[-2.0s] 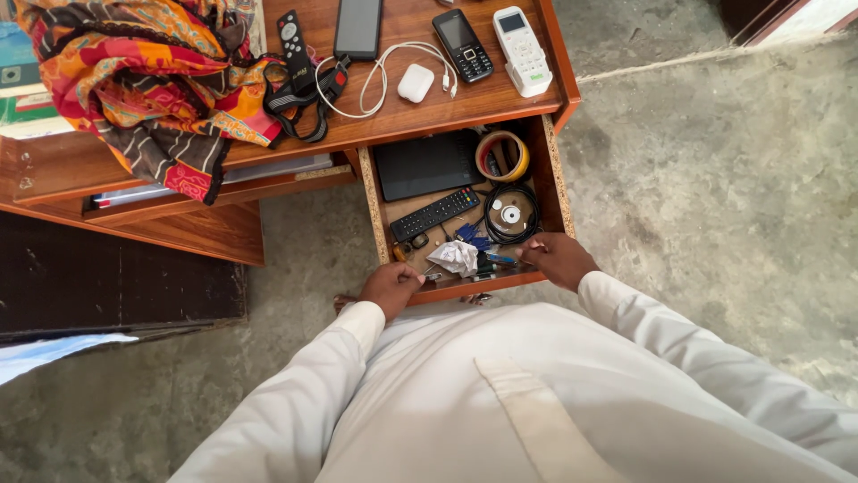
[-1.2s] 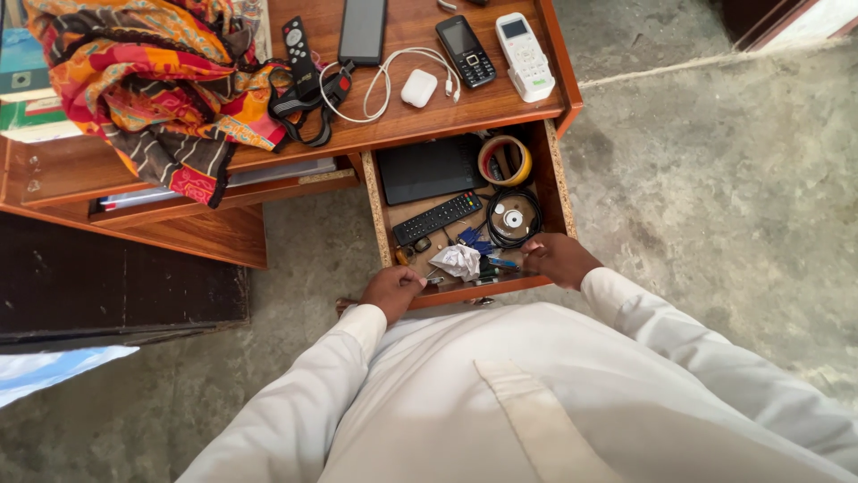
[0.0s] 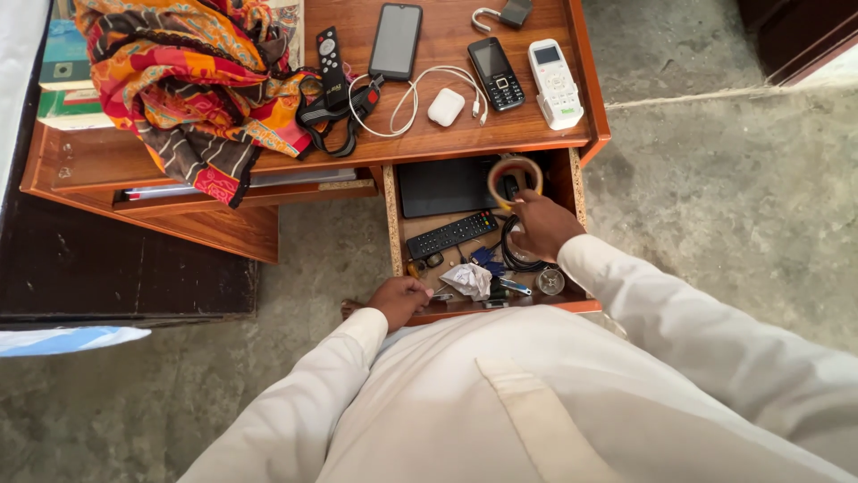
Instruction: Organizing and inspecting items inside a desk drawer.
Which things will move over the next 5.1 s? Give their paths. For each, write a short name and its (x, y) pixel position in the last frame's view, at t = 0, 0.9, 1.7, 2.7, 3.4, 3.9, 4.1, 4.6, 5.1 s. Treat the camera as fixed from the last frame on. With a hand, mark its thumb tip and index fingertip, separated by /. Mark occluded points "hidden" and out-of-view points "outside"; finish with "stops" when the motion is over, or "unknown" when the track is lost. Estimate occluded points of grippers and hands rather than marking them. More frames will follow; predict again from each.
yellow tape roll: (515, 181) (503, 208) (526, 223) (519, 223) (521, 209) (516, 214) (517, 216) (519, 225) (534, 236)
left hand: (432, 292)/(428, 298) (491, 195)/(487, 189) (518, 270)/(516, 180) (535, 266)/(491, 169) (516, 258)/(489, 160) (518, 256)/(490, 164) (528, 257)/(493, 164) (534, 273)/(493, 180) (539, 284)/(501, 192)
right hand: (513, 237)/(516, 216) (519, 215)/(501, 221) (538, 209)/(511, 193) (545, 199)/(505, 194) (562, 186)/(511, 191) (543, 203)/(520, 208) (540, 208)/(518, 216) (536, 211)/(506, 212) (544, 219)/(512, 212)

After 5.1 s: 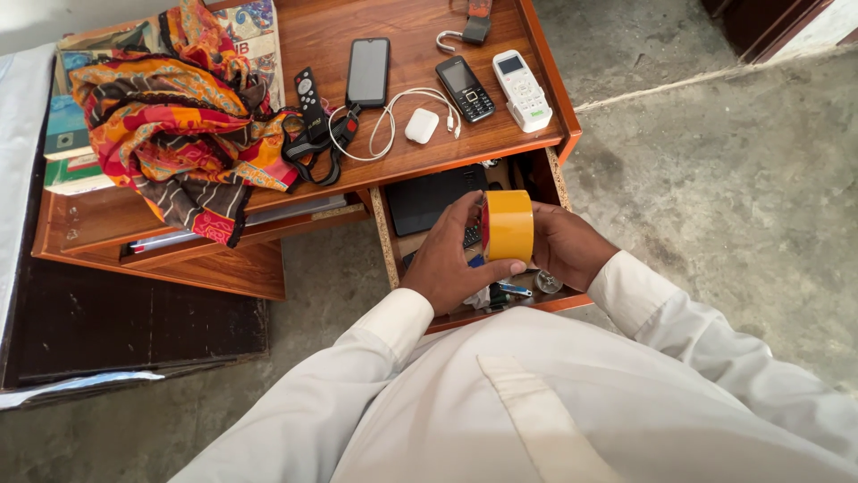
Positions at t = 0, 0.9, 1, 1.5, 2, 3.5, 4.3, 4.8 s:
yellow tape roll: (507, 225) (496, 231) (492, 230) (473, 239) (479, 242) (489, 227) (468, 224) (449, 230)
left hand: (523, 270)/(476, 191) (518, 269)/(472, 189) (516, 269)/(468, 188) (497, 275)/(458, 200) (501, 280)/(467, 194) (474, 230)/(470, 235) (437, 222)/(451, 221) (427, 230)/(438, 222)
right hand: (522, 211)/(493, 210) (519, 212)/(490, 210) (519, 226)/(493, 213) (518, 217)/(494, 229) (509, 239)/(508, 248) (521, 229)/(514, 234) (501, 217)/(484, 224) (474, 212)/(460, 225)

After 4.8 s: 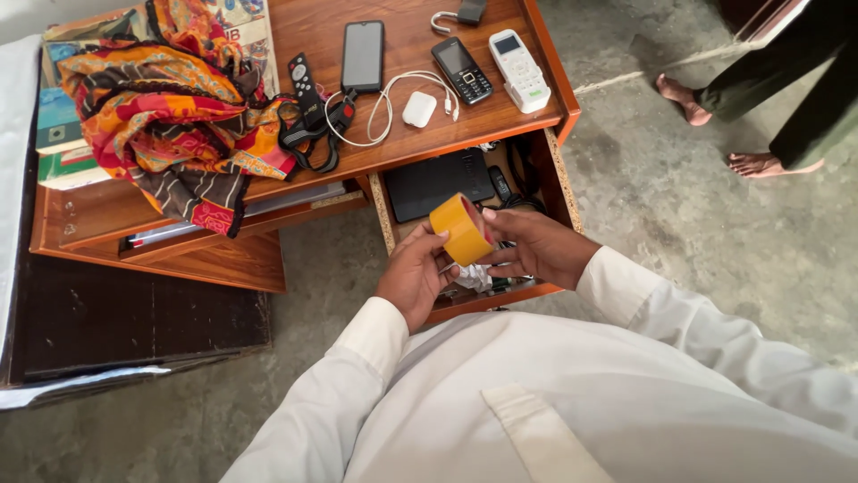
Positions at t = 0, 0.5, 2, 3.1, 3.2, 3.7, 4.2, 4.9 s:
yellow tape roll: (463, 229) (467, 222) (488, 233) (475, 242) (473, 239) (467, 215) (460, 207) (451, 214)
left hand: (441, 230)/(451, 222) (450, 229)/(460, 222) (468, 233)/(471, 242) (463, 233)/(465, 244) (460, 229)/(466, 238) (439, 216)/(455, 215) (436, 211)/(455, 226) (446, 222)/(454, 231)
right hand: (489, 211)/(474, 224) (477, 218)/(469, 218) (498, 220)/(486, 217) (495, 223)/(486, 232) (499, 217)/(488, 228) (503, 215)/(490, 225) (503, 207)/(497, 214) (497, 208)/(496, 214)

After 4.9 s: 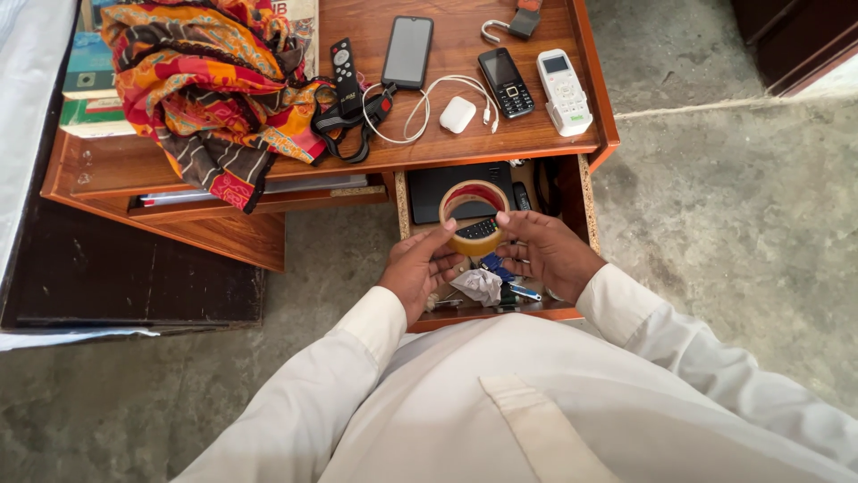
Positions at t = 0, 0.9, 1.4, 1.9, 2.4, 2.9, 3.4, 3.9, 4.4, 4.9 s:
yellow tape roll: (475, 219) (484, 236) (496, 218) (491, 121) (474, 61) (461, 48) stops
left hand: (449, 224)/(455, 234) (464, 207)/(458, 225) (463, 209)/(459, 219) (439, 203)/(460, 219) (424, 213)/(448, 228) (423, 222)/(445, 235) (441, 227)/(455, 242) (446, 229)/(465, 247) (493, 261)/(482, 271) (493, 275)/(477, 273)
right hand: (502, 218)/(500, 224) (507, 225)/(491, 240) (514, 210)/(504, 223) (525, 144)/(521, 140) (505, 56)/(520, 65) (510, 51)/(506, 58) (492, 184)/(482, 207) (542, 200)/(514, 224) (545, 276)/(493, 258) (497, 262)/(500, 274)

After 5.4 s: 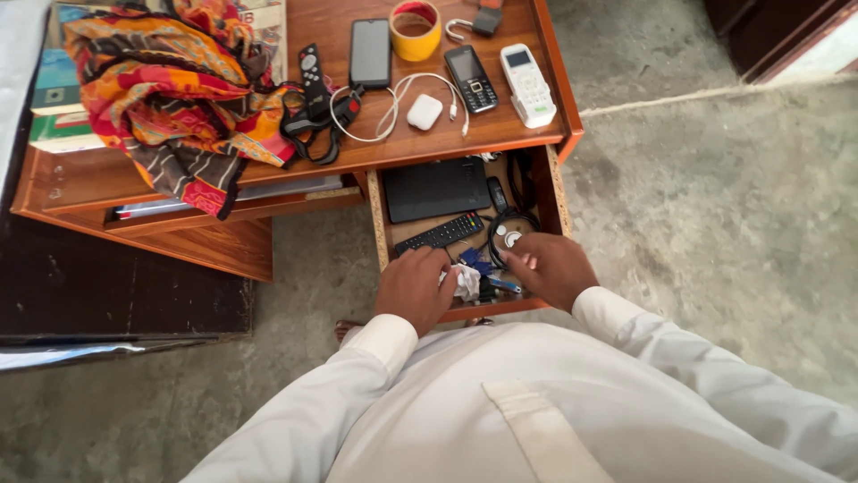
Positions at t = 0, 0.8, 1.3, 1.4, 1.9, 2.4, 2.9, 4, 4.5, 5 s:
left hand: (457, 275)/(446, 273) (442, 300)/(430, 303) (441, 298)/(431, 302) (440, 297)/(431, 301) (441, 299)/(433, 304) (440, 297)/(431, 300) (438, 295)/(430, 301) (428, 292)/(425, 297) stops
right hand: (508, 253)/(517, 258) (512, 285)/(517, 286) (515, 284)/(517, 285) (515, 282)/(517, 284) (515, 281)/(521, 285) (515, 280)/(520, 284) (514, 280)/(521, 284) (510, 239)/(506, 241) (496, 238)/(493, 224) (494, 235)/(494, 230)

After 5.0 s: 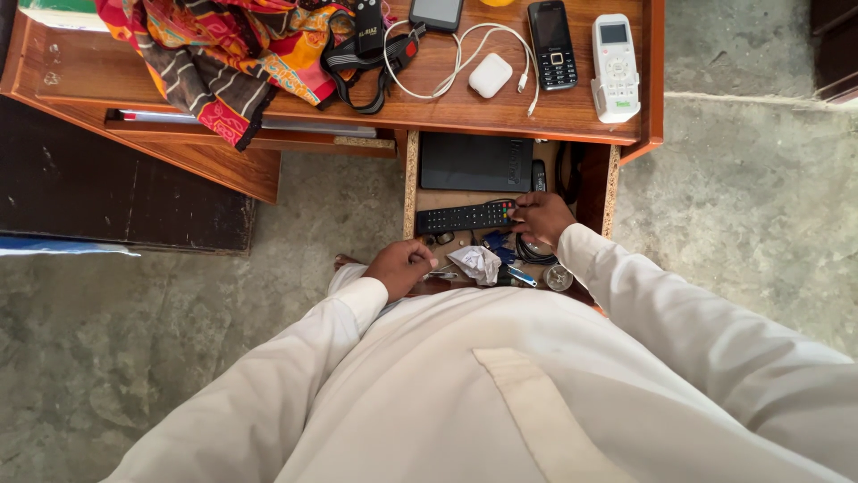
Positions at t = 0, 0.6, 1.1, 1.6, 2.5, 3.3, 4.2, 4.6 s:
black TV remote with colored buttons: (465, 217) (475, 217) (505, 244) (501, 252) (537, 229) (546, 219) (528, 223) (531, 230)
left hand: (435, 263)/(430, 264) (436, 262)/(429, 260) (423, 247)/(428, 247) (487, 217)/(503, 227) (494, 213)/(520, 198) (519, 199)/(527, 205) (521, 209)/(504, 189) (521, 233)/(511, 210)
right hand: (515, 211)/(515, 204) (516, 210)/(516, 206) (552, 193)/(541, 198) (529, 165)/(517, 175) (528, 192)/(513, 182) (555, 161)/(526, 154) (550, 167)/(522, 156) (561, 143)/(526, 160)

